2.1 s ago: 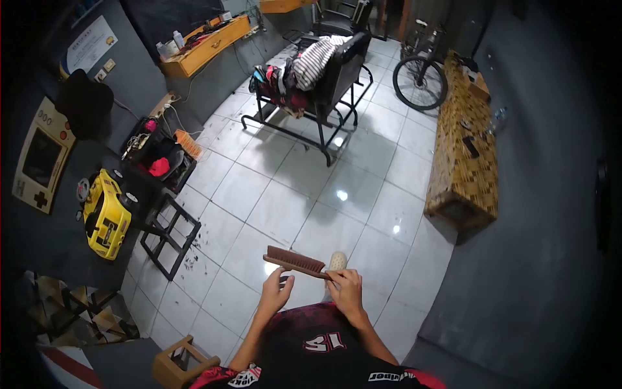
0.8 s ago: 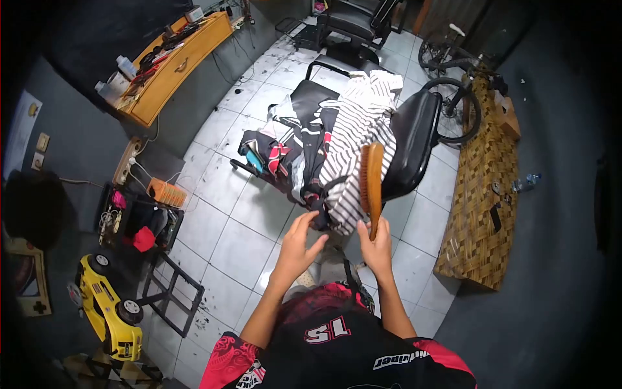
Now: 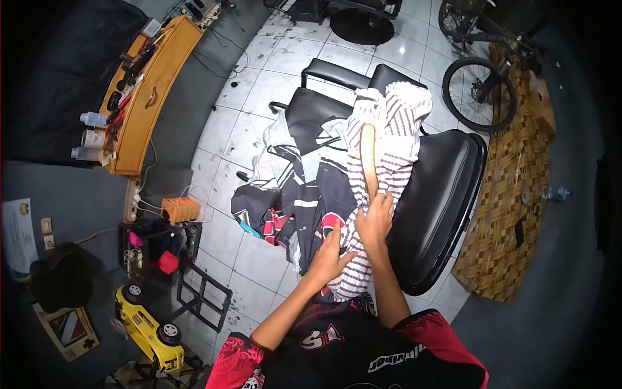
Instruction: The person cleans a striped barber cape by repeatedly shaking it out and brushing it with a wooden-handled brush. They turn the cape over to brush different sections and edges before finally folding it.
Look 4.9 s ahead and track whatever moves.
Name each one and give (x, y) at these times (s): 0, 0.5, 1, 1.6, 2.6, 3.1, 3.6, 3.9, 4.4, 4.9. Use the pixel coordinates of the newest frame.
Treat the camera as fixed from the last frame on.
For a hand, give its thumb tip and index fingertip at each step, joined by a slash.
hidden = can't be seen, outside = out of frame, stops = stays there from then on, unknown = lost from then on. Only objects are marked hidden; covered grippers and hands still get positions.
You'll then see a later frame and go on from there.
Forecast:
wooden-handled brush: (369, 165) (391, 229) (348, 352) outside outside outside outside outside outside outside
striped barber cape: (379, 180) (366, 218) (326, 316) (318, 364) outside outside outside outside outside outside
left hand: (355, 254)/(336, 222) (339, 303)/(342, 271) (306, 374)/(315, 363) outside outside outside outside outside outside outside
right hand: (362, 208)/(378, 199) (374, 269)/(383, 265) (329, 367)/(338, 364) outside outside outside outside outside outside outside

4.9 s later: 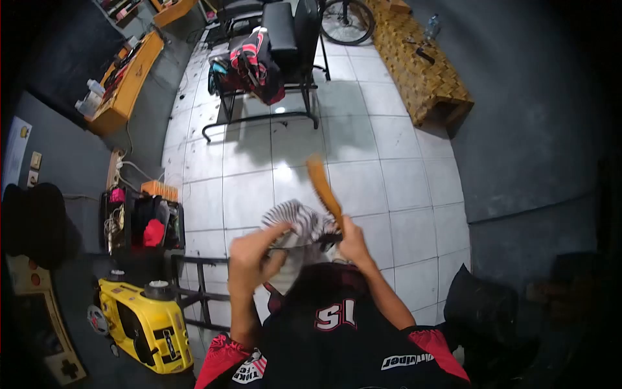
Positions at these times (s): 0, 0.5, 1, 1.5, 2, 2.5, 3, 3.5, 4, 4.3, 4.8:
wooden-handled brush: (326, 193) (373, 173) (371, 212) (381, 200) (381, 201) (374, 202) (349, 198) (359, 212) (348, 204) (355, 210) (394, 183)
striped barber cape: (301, 231) (313, 234) (324, 238) (322, 241) (320, 241) (319, 240) (319, 227) (327, 232) (328, 232) stops
left hand: (277, 250)/(285, 225) (238, 238)/(238, 209) (254, 259)/(263, 242) (254, 254)/(256, 236) (264, 260)/(260, 247) (264, 249)/(263, 245) (327, 242)/(329, 239) (332, 252)/(327, 240) (338, 256)/(336, 248) (331, 265)/(333, 249) (291, 250)/(301, 235)
right hand: (342, 234)/(341, 224) (389, 228)/(387, 213) (386, 255)/(391, 243) (386, 239)/(392, 235) (384, 236)/(390, 234) (377, 238)/(384, 237) (348, 234)/(355, 235) (344, 244)/(350, 241) (341, 255)/(352, 244) (345, 240)/(347, 231) (375, 220)/(378, 211)

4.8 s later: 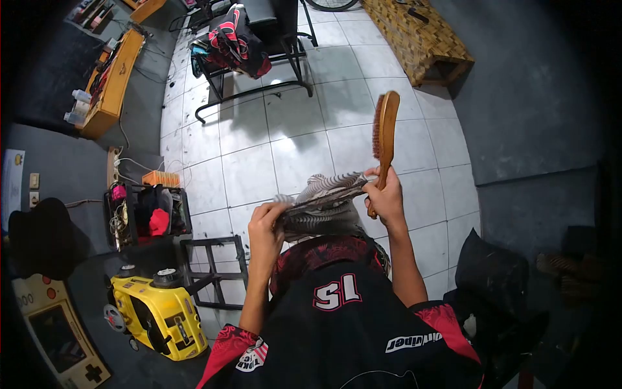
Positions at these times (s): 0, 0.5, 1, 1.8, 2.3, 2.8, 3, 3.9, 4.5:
wooden-handled brush: (385, 143) (396, 127) (408, 134) (443, 142) (398, 128) (373, 218) (358, 160) (356, 161) (360, 206)
striped barber cape: (321, 202) (320, 199) (331, 199) (351, 194) (376, 155) (362, 152) (353, 161) (341, 177) (305, 201)
left hand: (278, 224)/(287, 207) (259, 198)/(269, 190) (295, 202)/(307, 187) (337, 195)/(343, 195) (375, 136)/(371, 143) (287, 137)/(263, 99) (305, 137)/(290, 132) (294, 157)/(290, 152) (184, 208)/(197, 198)
right hand: (367, 185)/(370, 175) (369, 182)/(377, 174) (370, 194)/(385, 189) (426, 179)/(410, 190) (391, 180)/(372, 191) (375, 217)/(378, 222) (376, 179)/(372, 195) (371, 175)/(366, 190) (363, 208)/(371, 216)

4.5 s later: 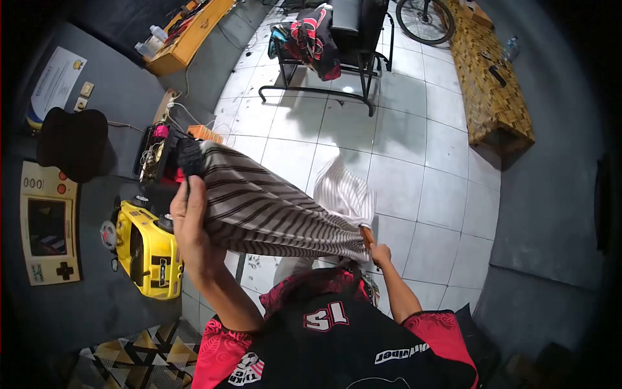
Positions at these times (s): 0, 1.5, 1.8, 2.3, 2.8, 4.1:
wooden-handled brush: (367, 237) (318, 232) (344, 211) (292, 225) (294, 162) (337, 213)
striped barber cape: (287, 212) (208, 221) (215, 223) (201, 207) (220, 210) (217, 202)
left hand: (192, 179)/(204, 175) (204, 206)/(205, 163) (198, 190)/(198, 162) (188, 165)/(184, 149) (198, 169)/(190, 153) (173, 167)/(165, 155)
right hand: (369, 240)/(373, 250) (316, 238)/(323, 235) (348, 226)/(347, 239) (294, 237)/(302, 240) (296, 205)/(285, 219) (339, 228)/(347, 234)

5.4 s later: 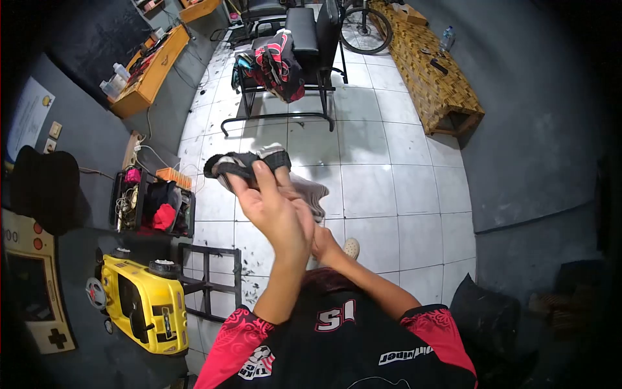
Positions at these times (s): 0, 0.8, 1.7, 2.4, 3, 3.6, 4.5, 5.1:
wooden-handled brush: hidden (297, 186) (304, 206) (308, 181) (360, 164) (352, 224) (345, 200) (357, 247)
striped barber cape: (296, 185) (314, 188) (321, 206) (323, 195) (329, 200) (319, 200) (328, 222) (299, 211)
left hand: (254, 164)/(249, 159) (284, 147)/(289, 141) (292, 153)/(300, 162) (284, 155)/(297, 143) (302, 163)/(311, 155) (284, 154)/(299, 148) (296, 209)/(302, 184) (259, 181)/(274, 146)
right hand: (302, 227)/(304, 223) (316, 218)/(312, 217) (319, 223)/(319, 226) (325, 217)/(323, 229) (362, 198)/(352, 210) (358, 232)/(362, 234) (360, 216)/(359, 228) (356, 240)/(367, 244)

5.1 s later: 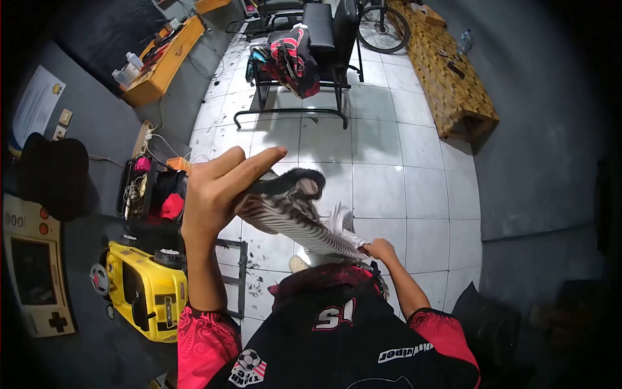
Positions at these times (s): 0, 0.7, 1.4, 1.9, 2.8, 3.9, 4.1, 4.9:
wooden-handled brush: (363, 250) (332, 235) (342, 169) (304, 193) (351, 244) (343, 180) (328, 231) (303, 202)
striped barber cape: (301, 219) (296, 223) (305, 234) (314, 239) (288, 201) (319, 232) (321, 229) (322, 207)
left hand: (262, 186)/(279, 150) (271, 185)/(266, 175) (320, 217)/(313, 199) (313, 229)/(316, 223) (267, 163)/(271, 157) (321, 181)/(313, 176) (323, 168)/(319, 165) (291, 195)/(291, 177)
right hand: (362, 242)/(373, 247) (341, 241)/(351, 245) (329, 231)/(340, 218) (326, 237)/(332, 228) (357, 255)/(365, 259) (347, 219)/(338, 233) (333, 236)/(332, 241) (325, 231)/(325, 233)

